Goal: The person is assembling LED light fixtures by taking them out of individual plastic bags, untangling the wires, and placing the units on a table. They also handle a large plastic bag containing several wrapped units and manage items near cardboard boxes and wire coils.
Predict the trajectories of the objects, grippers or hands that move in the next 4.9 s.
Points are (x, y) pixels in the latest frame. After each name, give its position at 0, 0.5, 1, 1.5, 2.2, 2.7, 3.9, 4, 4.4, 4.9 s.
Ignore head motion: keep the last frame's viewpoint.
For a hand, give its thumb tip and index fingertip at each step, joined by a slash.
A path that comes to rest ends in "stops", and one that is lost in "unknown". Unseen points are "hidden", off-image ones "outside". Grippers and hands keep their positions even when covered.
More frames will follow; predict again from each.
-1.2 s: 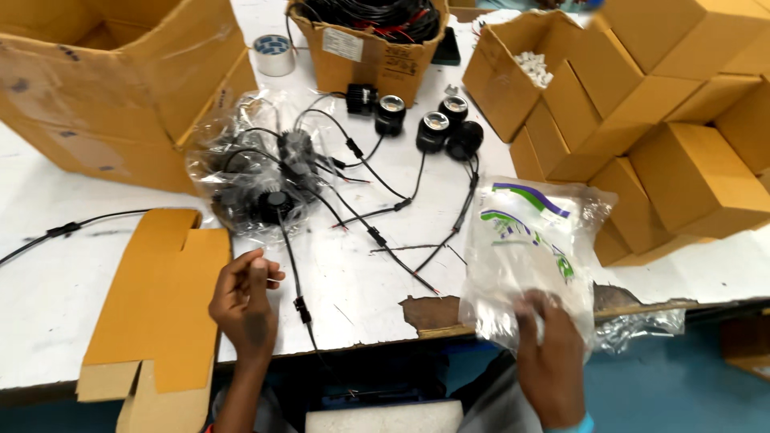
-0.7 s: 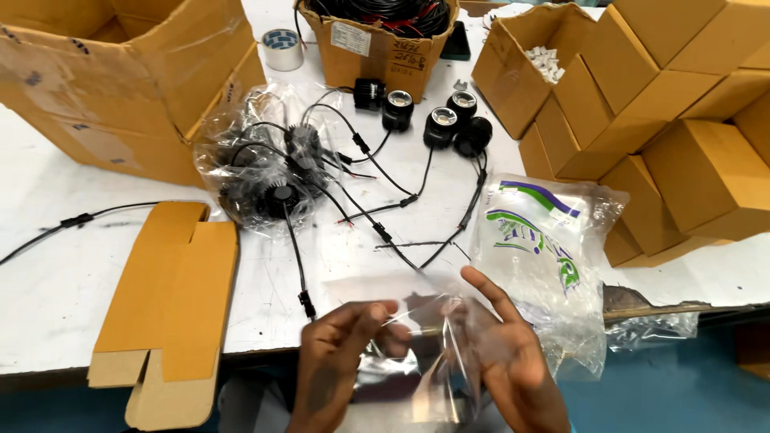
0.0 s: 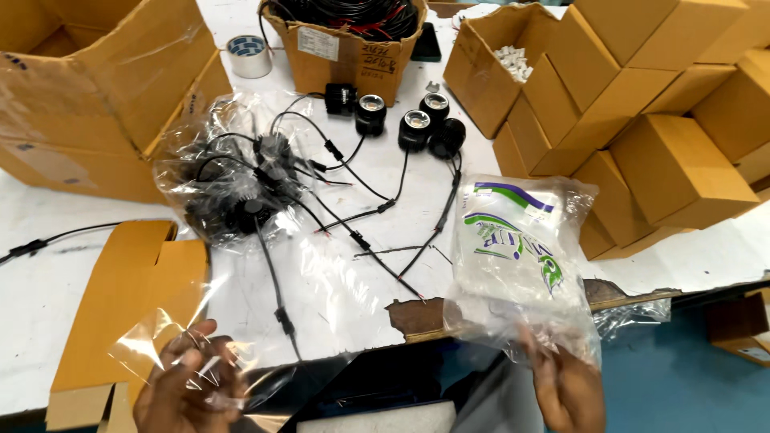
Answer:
small clear plastic bag: (217, 355) (233, 365) (290, 328) (340, 325) (322, 270) (325, 247) (329, 210) (332, 211) (345, 220) hidden
left hand: (197, 349)/(213, 328) (238, 362)/(241, 377) (280, 337)/(299, 334) (343, 291)/(319, 300) (325, 279)/(325, 258) (344, 282)/(340, 268) (351, 219)/(345, 204) (353, 221)/(349, 203) (364, 243)/(356, 211) (396, 269)/(362, 208)
right hand: (540, 350)/(535, 326) (510, 264)/(518, 237) (509, 313)/(530, 292) (381, 303)/(378, 291) (495, 309)/(502, 276) (481, 234)/(480, 214) (491, 276)/(496, 253) (492, 286)/(491, 263) (502, 300)/(513, 293) (523, 363)/(531, 332)

